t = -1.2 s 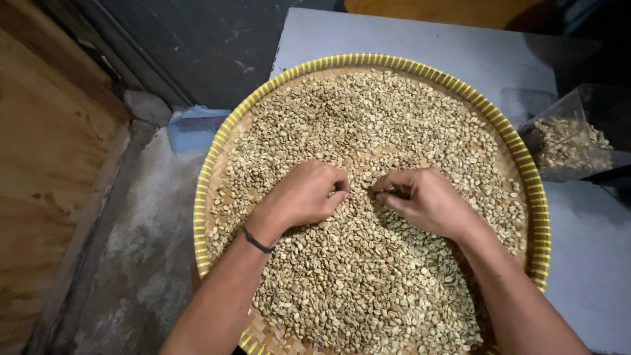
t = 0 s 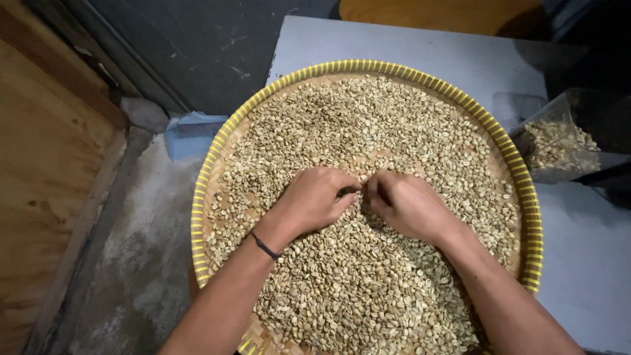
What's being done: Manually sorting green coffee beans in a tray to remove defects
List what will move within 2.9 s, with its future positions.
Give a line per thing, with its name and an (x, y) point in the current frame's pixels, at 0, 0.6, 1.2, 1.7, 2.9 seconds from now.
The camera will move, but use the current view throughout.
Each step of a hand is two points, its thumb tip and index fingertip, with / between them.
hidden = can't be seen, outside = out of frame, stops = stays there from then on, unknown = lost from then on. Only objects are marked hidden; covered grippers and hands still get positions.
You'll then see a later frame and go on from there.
left hand: (351, 199)/(357, 194) (345, 201)/(355, 192) (347, 200)/(351, 194) (341, 200)/(348, 193) (333, 166)/(345, 169)
right hand: (374, 206)/(375, 206) (377, 193)/(363, 190) (375, 216)/(370, 215) (365, 222)/(359, 218) (370, 199)/(370, 204)

